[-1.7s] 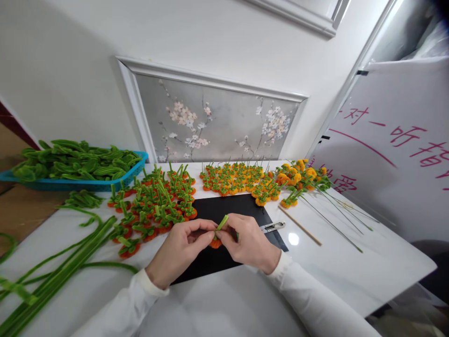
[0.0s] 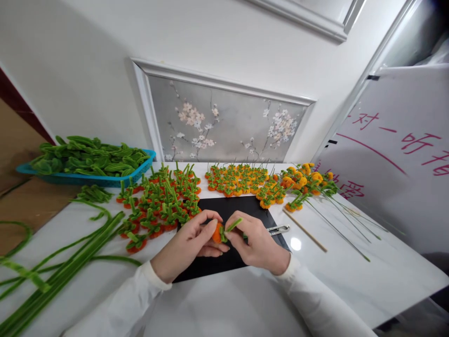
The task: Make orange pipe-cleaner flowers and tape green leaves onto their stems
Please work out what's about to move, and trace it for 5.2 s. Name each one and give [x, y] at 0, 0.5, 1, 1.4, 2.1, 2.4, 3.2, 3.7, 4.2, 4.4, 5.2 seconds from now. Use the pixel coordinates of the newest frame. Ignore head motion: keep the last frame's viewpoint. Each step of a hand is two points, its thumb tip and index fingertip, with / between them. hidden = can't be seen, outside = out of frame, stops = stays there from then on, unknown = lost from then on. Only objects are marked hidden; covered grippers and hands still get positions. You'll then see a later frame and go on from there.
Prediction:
orange pipe-cleaner flower: [220, 233] [216, 233] [221, 249] [223, 231] [221, 241] [217, 231] [216, 236] [216, 242] [213, 240] [212, 251] [213, 265]
left hand: [223, 224]/[224, 224] [221, 234]/[227, 234] [227, 242]/[229, 248] [230, 235]/[224, 225] [226, 228]/[226, 228] [228, 237]/[224, 227] [228, 242]/[225, 233] [220, 232]/[220, 236] [225, 247]/[220, 249] [224, 246]/[216, 251] [225, 261]/[222, 262]
right hand: [230, 233]/[227, 237] [226, 230]/[230, 238] [224, 241]/[224, 244] [230, 230]/[232, 235] [228, 236]/[229, 241] [226, 233]/[229, 241] [224, 235]/[223, 243] [226, 232]/[223, 239] [224, 238]/[219, 246] [223, 236]/[217, 240] [219, 250]/[218, 256]

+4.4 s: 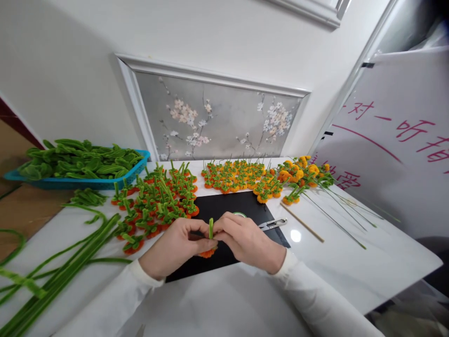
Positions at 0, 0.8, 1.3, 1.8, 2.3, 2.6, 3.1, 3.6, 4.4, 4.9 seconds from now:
orange pipe-cleaner flower: [208, 249] [208, 263] [213, 243] [213, 250] [209, 261] [212, 261] [212, 260] [213, 257] [209, 266] [211, 254]
left hand: [219, 244]/[212, 249] [220, 258]/[217, 260] [224, 252]/[216, 232] [216, 242]/[214, 230] [221, 252]/[215, 237] [221, 253]/[221, 235] [222, 248]/[228, 230] [223, 249]/[227, 222] [218, 265]/[231, 234] [212, 245]/[218, 232]
right hand: [218, 234]/[213, 238] [215, 248]/[214, 254] [222, 236]/[222, 240] [218, 234]/[219, 237] [218, 244]/[221, 248] [218, 242]/[215, 243] [217, 243]/[216, 235] [221, 237]/[217, 243] [212, 249]/[216, 257] [213, 240]/[217, 241]

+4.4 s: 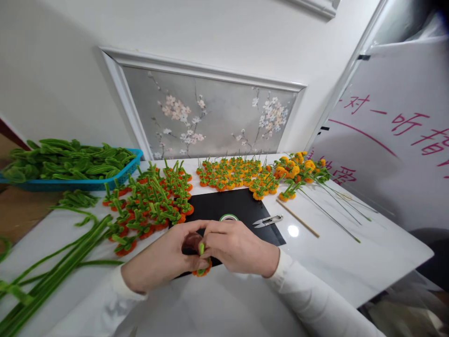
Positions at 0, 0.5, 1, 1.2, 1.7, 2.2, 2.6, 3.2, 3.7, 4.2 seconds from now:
orange pipe-cleaner flower: [202, 267] [204, 255] [207, 254] [203, 261] [199, 259] [199, 260] [199, 262] [199, 262] [193, 238] [192, 262]
left hand: [211, 266]/[224, 234] [205, 246]/[211, 233] [217, 250]/[208, 253] [212, 257]/[209, 259] [209, 249]/[199, 260] [208, 250]/[198, 262] [211, 248]/[192, 259] [215, 241]/[212, 256] [210, 235]/[213, 229] [213, 251]/[213, 235]
right hand: [205, 250]/[209, 257] [206, 240]/[210, 241] [210, 235]/[213, 241] [209, 240]/[210, 247] [209, 238]/[208, 243] [210, 239]/[209, 246] [212, 237]/[211, 245] [214, 240]/[207, 248] [215, 232]/[210, 234] [213, 239]/[203, 242]

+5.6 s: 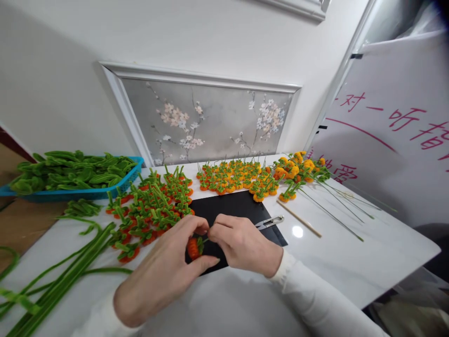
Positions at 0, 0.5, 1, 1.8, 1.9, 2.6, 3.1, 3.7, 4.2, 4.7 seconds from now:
orange pipe-cleaner flower: [196, 247] [195, 246] [192, 250] [197, 263] [193, 260] [190, 279] [190, 275] [183, 283] [186, 271] [183, 280]
left hand: [211, 250]/[210, 235] [199, 243]/[209, 236] [205, 250]/[211, 235] [195, 249]/[214, 234] [195, 243]/[208, 220] [201, 263]/[213, 236] [204, 258]/[214, 230] [203, 271]/[216, 244] [202, 253]/[210, 229] [197, 259]/[213, 233]
right hand: [216, 238]/[213, 243] [214, 239]/[210, 245] [214, 241]/[207, 246] [209, 247]/[207, 250] [212, 242]/[206, 249] [207, 253]/[203, 257] [207, 251]/[206, 256] [206, 254]/[202, 260] [210, 246]/[206, 250] [210, 247]/[205, 254]

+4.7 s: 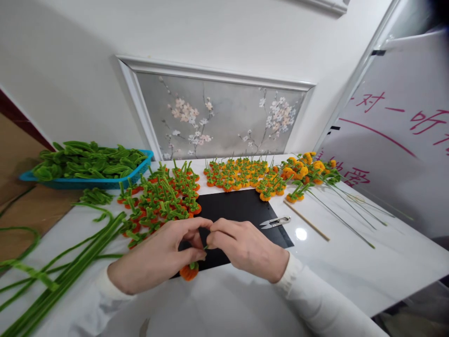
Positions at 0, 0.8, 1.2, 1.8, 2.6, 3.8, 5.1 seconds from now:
orange pipe-cleaner flower: [190, 270] [189, 267] [198, 235] [202, 221] [201, 219] [207, 221] [201, 230]
green floral tape roll: hidden hidden [227, 238] [225, 213] [228, 204] [231, 200] [226, 196]
metal thread snips: [275, 222] [275, 222] [275, 222] [275, 222] [275, 222] [275, 222] [220, 235]
left hand: [204, 251]/[220, 227] [206, 249]/[219, 226] [214, 240]/[221, 219] [217, 209]/[223, 198] [220, 208]/[219, 203] [223, 206]/[220, 212] [221, 210]/[218, 214]
right hand: [217, 240]/[211, 247] [217, 241]/[212, 247] [223, 228]/[217, 232] [224, 206]/[218, 210] [221, 202]/[217, 207] [224, 199]/[220, 203] [226, 213]/[213, 230]

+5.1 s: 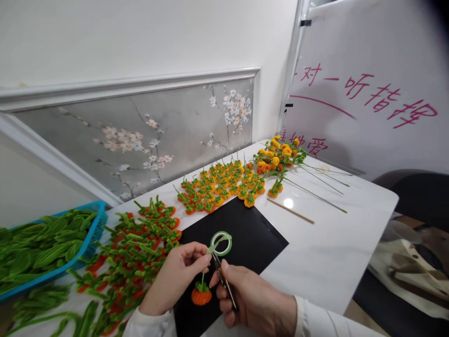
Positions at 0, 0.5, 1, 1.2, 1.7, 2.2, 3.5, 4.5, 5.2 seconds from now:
orange pipe-cleaner flower: [201, 293] [203, 296] [200, 276] [199, 281] [203, 292] [199, 291] [198, 296] [194, 302] [199, 291]
metal thread snips: [224, 280] [227, 280] [246, 219] [247, 220] stops
left hand: [215, 255]/[213, 259] [217, 260]/[216, 266] [206, 245]/[198, 234] [205, 247]/[196, 232] [211, 258]/[209, 233] [212, 260]/[209, 237] [217, 265]/[215, 238] [216, 265]/[217, 238] [213, 253]/[211, 231]
right hand: [221, 255]/[215, 282] [220, 250]/[219, 278] [250, 225]/[246, 224] [252, 222]/[248, 219] [209, 256]/[215, 261] [210, 255]/[216, 258] [211, 260]/[219, 263] [215, 259]/[217, 269] [209, 252]/[209, 255]

